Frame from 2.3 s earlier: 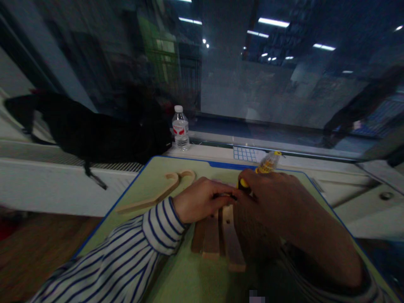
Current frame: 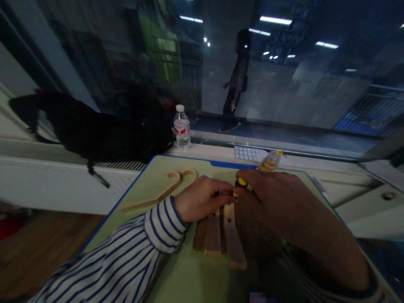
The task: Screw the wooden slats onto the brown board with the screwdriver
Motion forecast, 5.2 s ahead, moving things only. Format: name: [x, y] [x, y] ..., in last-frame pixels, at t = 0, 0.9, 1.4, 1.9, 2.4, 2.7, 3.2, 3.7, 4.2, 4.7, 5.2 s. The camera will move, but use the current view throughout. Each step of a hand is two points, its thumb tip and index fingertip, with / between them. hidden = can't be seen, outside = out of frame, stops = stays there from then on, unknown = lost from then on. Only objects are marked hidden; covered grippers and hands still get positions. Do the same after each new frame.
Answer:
left hand: [235, 200]/[240, 199] [237, 200]/[233, 200] [236, 199]/[229, 204] [237, 205]/[232, 205] [237, 200]/[238, 201] [235, 200]/[236, 202] [235, 198]/[232, 199] [235, 198]/[233, 201] [233, 198]/[228, 199] [235, 197]/[232, 200] [235, 197]/[230, 197]
right hand: [241, 189]/[241, 188] [237, 184]/[242, 188] [239, 191]/[233, 186] [240, 191]/[231, 191] [237, 184]/[230, 183] [237, 185]/[231, 184] [239, 190]/[227, 183] [238, 188]/[237, 189] [237, 189]/[229, 178] [237, 189]/[235, 187] [238, 190]/[230, 178]

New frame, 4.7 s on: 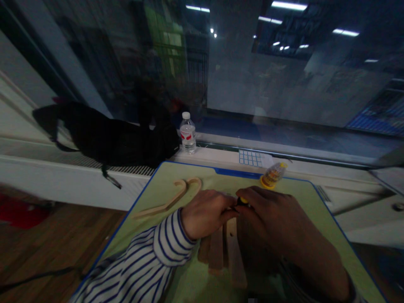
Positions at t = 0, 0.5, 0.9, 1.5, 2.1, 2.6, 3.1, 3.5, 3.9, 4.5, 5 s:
left hand: [238, 213]/[235, 214] [238, 213]/[234, 211] [238, 213]/[234, 212] [231, 202]/[232, 206] [231, 203]/[234, 209] [232, 206]/[234, 209] [230, 202]/[233, 208] [233, 201]/[233, 207] [232, 202]/[234, 207] [233, 203]/[235, 207] [239, 218]/[236, 209]
right hand: [241, 208]/[239, 204] [242, 210]/[235, 196] [247, 206]/[238, 195] [246, 206]/[239, 199] [245, 205]/[239, 200] [244, 208]/[240, 201] [243, 208]/[238, 201] [243, 210]/[236, 201] [243, 209]/[236, 201] [244, 209]/[237, 199] [243, 210]/[240, 206]

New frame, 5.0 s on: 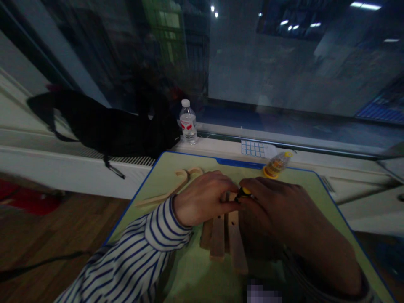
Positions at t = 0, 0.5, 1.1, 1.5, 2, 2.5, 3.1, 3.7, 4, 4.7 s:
left hand: [240, 208]/[238, 198] [242, 204]/[233, 201] [242, 203]/[238, 203] [243, 204]/[236, 201] [240, 202]/[240, 202] [244, 200]/[238, 195] stops
right hand: [244, 199]/[242, 196] [246, 203]/[237, 191] [249, 200]/[247, 195] [248, 200]/[240, 189] [244, 196]/[242, 193] [246, 193]/[242, 183] [250, 196]/[240, 190] [247, 195]/[245, 190] [246, 198]/[240, 184] [248, 198]/[247, 194]

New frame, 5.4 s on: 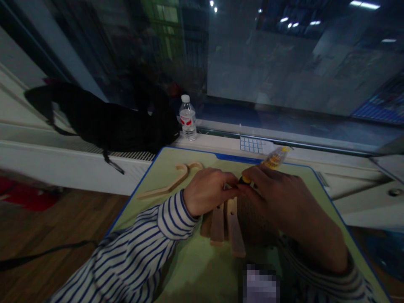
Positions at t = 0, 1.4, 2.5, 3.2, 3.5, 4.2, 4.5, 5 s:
right hand: [244, 187]/[248, 185] [249, 186]/[247, 183] [246, 188]/[243, 183] [248, 186]/[246, 184] [243, 189]/[241, 179] [246, 190]/[243, 186] stops

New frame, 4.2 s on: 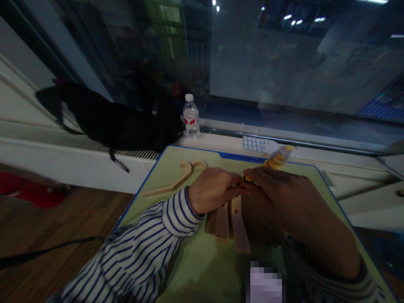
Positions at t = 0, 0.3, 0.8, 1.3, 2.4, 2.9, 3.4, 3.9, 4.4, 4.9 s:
right hand: [251, 188]/[248, 183] [250, 186]/[249, 183] [247, 187]/[248, 182] [248, 188]/[241, 181] [246, 188]/[242, 176] [248, 189]/[244, 182] [246, 187]/[246, 183] [247, 188]/[245, 180] [250, 190]/[245, 181] [251, 187]/[249, 183]

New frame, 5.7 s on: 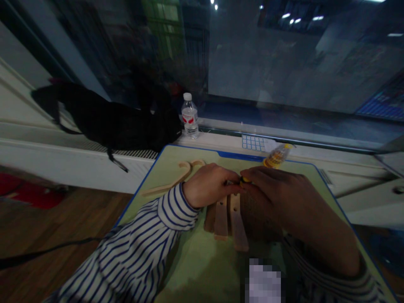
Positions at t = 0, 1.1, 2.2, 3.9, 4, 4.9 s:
yellow and black screwdriver: [245, 180] [244, 180] [244, 180] hidden [261, 204] [247, 179]
left hand: [243, 189]/[240, 190] [242, 190]/[239, 189] [240, 189]/[239, 192] [233, 177]/[238, 178] stops
right hand: [249, 188]/[245, 184] [248, 189]/[240, 178] [248, 188]/[238, 178] unknown

